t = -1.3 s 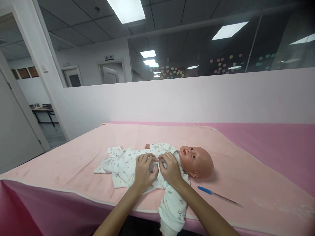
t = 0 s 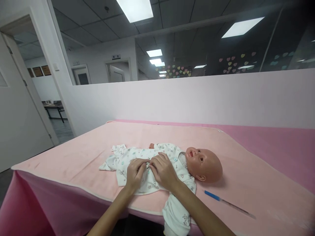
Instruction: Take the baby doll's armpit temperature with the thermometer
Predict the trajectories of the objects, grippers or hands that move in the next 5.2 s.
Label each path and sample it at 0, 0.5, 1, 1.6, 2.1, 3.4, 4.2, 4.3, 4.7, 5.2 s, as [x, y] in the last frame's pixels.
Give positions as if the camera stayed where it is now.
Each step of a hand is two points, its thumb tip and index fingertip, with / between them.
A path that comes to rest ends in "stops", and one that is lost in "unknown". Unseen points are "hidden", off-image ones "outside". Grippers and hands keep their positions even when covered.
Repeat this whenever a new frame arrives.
left hand: [145, 164]/[151, 162] [148, 165]/[151, 166] [147, 165]/[149, 160] [147, 166]/[148, 160] [147, 166]/[148, 160] [140, 162]/[141, 161] [151, 169]/[151, 168] [150, 167]/[150, 167] [150, 167]/[151, 166] [145, 168]/[149, 166]
right hand: [152, 165]/[150, 168] [153, 163]/[152, 166] [153, 162]/[152, 165] [153, 163]/[152, 166] [154, 165]/[150, 164] [156, 165]/[152, 166] [157, 163]/[154, 164] [157, 163]/[154, 164] [157, 160]/[155, 163] [217, 200]/[214, 191]

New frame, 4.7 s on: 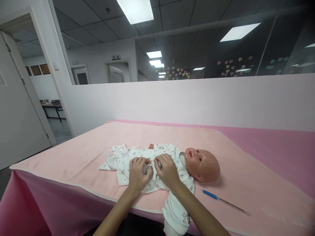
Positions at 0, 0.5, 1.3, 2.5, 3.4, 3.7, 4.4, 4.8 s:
blue-capped pen-style thermometer: [225, 202] [225, 202] [220, 190] [212, 138] [224, 194] [219, 191] [219, 192] [216, 193]
white patterned baby onesie: [151, 171] [153, 169] [152, 167] [152, 167] [152, 167] [152, 167] [149, 164] [147, 164]
left hand: [150, 167]/[152, 166] [145, 168]/[149, 166] [144, 166]/[147, 164] [145, 165]/[149, 164] [141, 162]/[143, 159] [177, 157]/[181, 156] [173, 161]/[178, 160] [173, 159]/[177, 159]
right hand: [157, 160]/[155, 164] [215, 198]/[213, 191] [222, 181]/[225, 191] [209, 148]/[201, 156] [216, 194]/[208, 193] [217, 184]/[217, 183] [220, 181]/[225, 178] [201, 176]/[199, 172]

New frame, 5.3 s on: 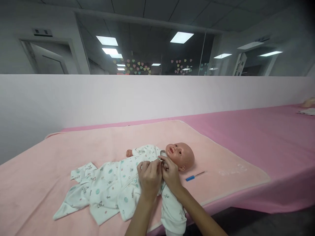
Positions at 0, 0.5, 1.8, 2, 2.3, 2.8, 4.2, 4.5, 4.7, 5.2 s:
white patterned baby onesie: [133, 180] [139, 180] [141, 185] [141, 185] [141, 186] [144, 184] [142, 184] [146, 183] stops
left hand: [159, 162]/[161, 163] [159, 167]/[161, 165] [147, 173]/[148, 170] [148, 173]/[149, 170] [148, 174]/[147, 173] [138, 182]/[140, 182] [135, 180]/[134, 178] [130, 176]/[133, 170] [148, 161]/[147, 158] [161, 169]/[159, 170]
right hand: [164, 164]/[158, 158] [165, 162]/[159, 156] [153, 171]/[146, 168] [153, 170]/[147, 168] [155, 170]/[149, 170] [157, 169]/[152, 170] [150, 174]/[146, 175] [174, 180]/[162, 174] [202, 179]/[193, 174] [211, 175]/[206, 177]

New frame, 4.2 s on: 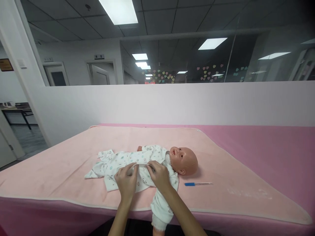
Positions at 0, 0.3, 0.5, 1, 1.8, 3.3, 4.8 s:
blue-capped pen-style thermometer: [198, 184] [198, 184] [198, 184] [199, 186] [163, 148] hidden hidden
left hand: [137, 166]/[137, 165] [133, 161]/[136, 157] [149, 154]/[150, 152] [159, 163]/[158, 165] [145, 139]/[148, 139] [149, 148]/[147, 153] [150, 147]/[148, 149]
right hand: [149, 165]/[146, 165] [168, 175]/[158, 166] [196, 182]/[188, 176] [211, 185]/[207, 187] [168, 146]/[165, 144] [183, 143]/[177, 147] [188, 141]/[183, 144]

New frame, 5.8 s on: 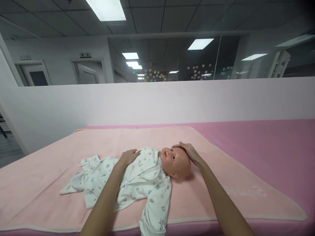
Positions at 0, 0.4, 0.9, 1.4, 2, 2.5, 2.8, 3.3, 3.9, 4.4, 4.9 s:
blue-capped pen-style thermometer: hidden hidden hidden hidden hidden [149, 134] [176, 174] [196, 190] [193, 192] stops
left hand: [140, 152]/[140, 153] [140, 152]/[140, 153] [140, 146]/[141, 143] [157, 161]/[158, 159] [142, 148]/[144, 143] [146, 149]/[149, 145] [155, 158]/[160, 161] [157, 164]/[159, 163] [154, 161]/[157, 159] [153, 160]/[155, 161] [152, 162]/[155, 161]
right hand: [179, 142]/[174, 147] [178, 144]/[172, 148] [177, 145]/[172, 149] [179, 144]/[174, 147] [154, 152]/[153, 154] [169, 125]/[162, 130] [193, 170]/[186, 174] [208, 187]/[209, 195] [152, 164]/[150, 165] [154, 163]/[154, 162] [154, 163]/[152, 163]

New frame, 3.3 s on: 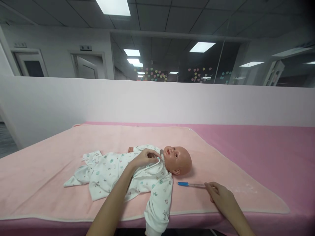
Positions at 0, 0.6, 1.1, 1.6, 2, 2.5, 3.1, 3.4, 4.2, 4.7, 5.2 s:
left hand: [160, 160]/[161, 159] [157, 157]/[160, 156] [157, 157]/[158, 157] [156, 158]/[158, 158] [155, 158]/[156, 160] [155, 158]/[158, 154] [154, 167]/[156, 158] [145, 170]/[148, 159] [145, 174]/[144, 163] [142, 171]/[141, 166] [143, 170]/[144, 167]
right hand: [206, 182]/[207, 190] [156, 160]/[153, 161] [158, 159]/[157, 158] [158, 159]/[155, 159] [158, 160]/[157, 160] [157, 161]/[155, 160] [160, 160]/[156, 159] [152, 167]/[147, 161] [145, 170]/[144, 170] [145, 170]/[144, 170] [146, 168]/[144, 166]

